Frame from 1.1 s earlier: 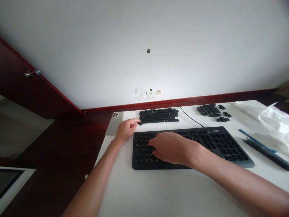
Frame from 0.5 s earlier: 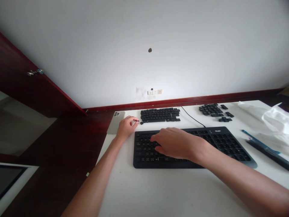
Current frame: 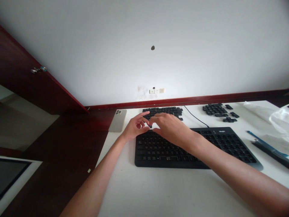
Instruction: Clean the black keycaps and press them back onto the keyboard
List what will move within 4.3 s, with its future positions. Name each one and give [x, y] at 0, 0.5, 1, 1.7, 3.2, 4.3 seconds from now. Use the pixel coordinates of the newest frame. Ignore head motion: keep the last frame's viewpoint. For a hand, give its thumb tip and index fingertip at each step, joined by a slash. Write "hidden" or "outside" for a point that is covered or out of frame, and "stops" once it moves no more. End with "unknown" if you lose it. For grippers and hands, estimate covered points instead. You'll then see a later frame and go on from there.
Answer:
small black keycap: [150, 125] [153, 132] hidden hidden hidden hidden
left hand: [151, 128]/[150, 112] [143, 118]/[145, 115] [139, 116]/[140, 119] [140, 118]/[141, 120] stops
right hand: [155, 129]/[151, 125] [155, 133]/[150, 132] [152, 152]/[147, 151] [153, 151]/[148, 151] [149, 153]/[150, 153] [151, 148]/[151, 153]

